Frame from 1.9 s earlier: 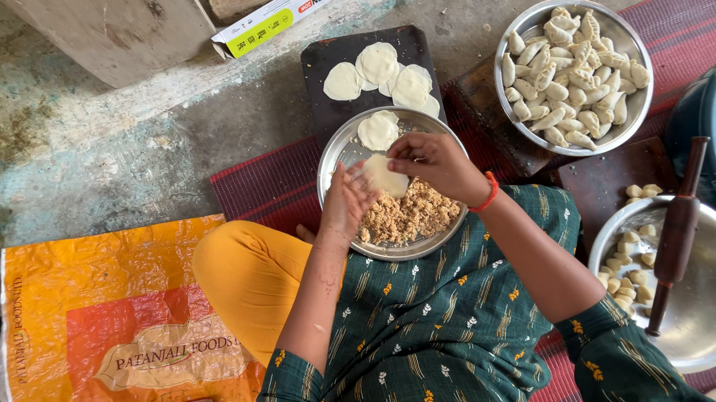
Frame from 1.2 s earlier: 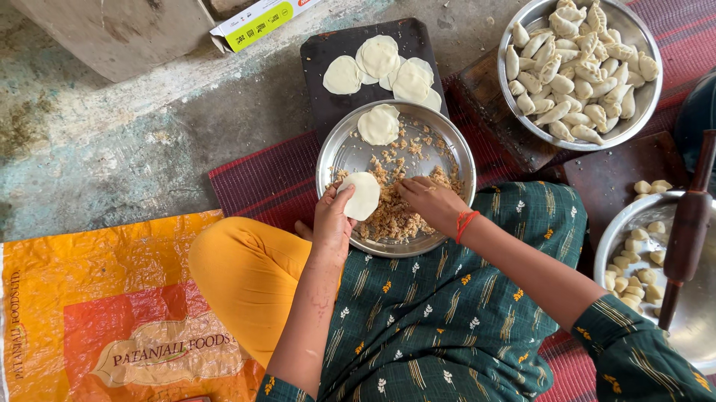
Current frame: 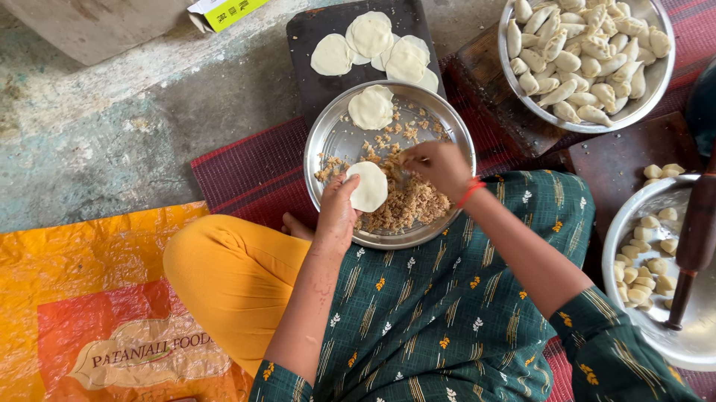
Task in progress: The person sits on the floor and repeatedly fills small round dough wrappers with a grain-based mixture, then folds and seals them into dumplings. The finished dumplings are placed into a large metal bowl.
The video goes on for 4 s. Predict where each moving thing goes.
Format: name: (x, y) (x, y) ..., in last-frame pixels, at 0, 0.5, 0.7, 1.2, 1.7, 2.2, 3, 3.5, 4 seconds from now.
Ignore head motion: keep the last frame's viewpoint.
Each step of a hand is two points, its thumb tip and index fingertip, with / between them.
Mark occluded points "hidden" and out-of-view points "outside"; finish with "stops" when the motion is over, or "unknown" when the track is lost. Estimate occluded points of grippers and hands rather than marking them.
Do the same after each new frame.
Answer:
round dough wrapper (dumpling): (367, 186) (388, 197) (390, 198) (396, 202) (389, 195) (392, 197) (398, 207) (396, 212) (403, 212)
pinch of brown grain filling: hidden (383, 193) (385, 193) (395, 202) (389, 205) (394, 197) hidden hidden hidden
left hand: (355, 176)/(362, 172) (372, 178)/(386, 179) (374, 182)/(385, 182) (383, 190)/(391, 187) (389, 190)/(394, 181) (386, 189)/(392, 182) (402, 203)/(405, 197) (399, 205)/(404, 197) (408, 217)/(412, 201)
right hand: (411, 169)/(405, 157) (397, 205)/(386, 189) (399, 201)/(391, 186) (414, 192)/(409, 183) (394, 214)/(402, 201) (425, 189)/(418, 176) (419, 203)/(418, 198) (420, 212)/(414, 200) (420, 213)/(417, 202)

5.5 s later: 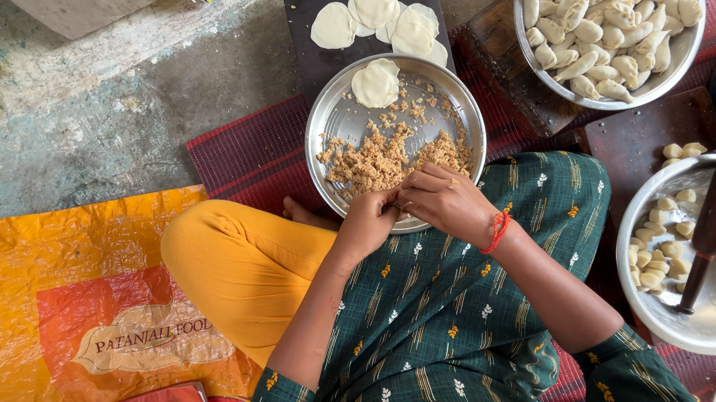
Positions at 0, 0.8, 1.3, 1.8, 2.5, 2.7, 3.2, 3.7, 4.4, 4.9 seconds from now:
round dough wrapper (dumpling): hidden hidden (383, 193) (392, 195) (394, 194) (398, 196) (383, 183) (398, 180) (396, 179) (403, 161)
left hand: (400, 207)/(408, 191) (395, 208)/(387, 152) (358, 166)/(400, 177) (372, 177)/(400, 188) (377, 176)/(400, 195) (384, 174)/(403, 200) (356, 164)/(392, 177) (378, 166)/(404, 153) (380, 171)/(404, 153) (381, 149)/(406, 140)
right hand: (409, 212)/(403, 197) (408, 215)/(402, 198) (394, 201)/(396, 188) (402, 197)/(405, 184) (401, 199)/(402, 190) (404, 195)/(404, 188) (400, 201)/(407, 179) (411, 193)/(416, 173) (404, 193)/(408, 183) (407, 181)/(414, 147)

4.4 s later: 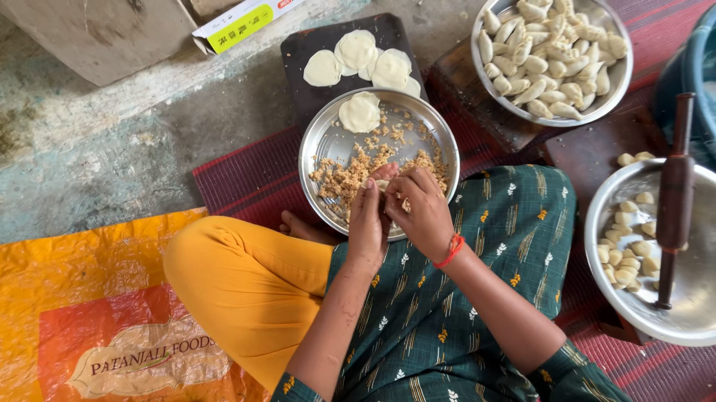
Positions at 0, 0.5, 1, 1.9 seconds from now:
round dough wrapper (dumpling): (383, 186) (388, 172) hidden hidden
left hand: (368, 180)/(389, 166) (369, 162)/(391, 155) (287, 124)/(309, 122) (286, 132)/(303, 126)
right hand: (390, 198)/(393, 188) (392, 187)/(397, 159) (545, 64)/(552, 55) (368, 98)/(370, 87)

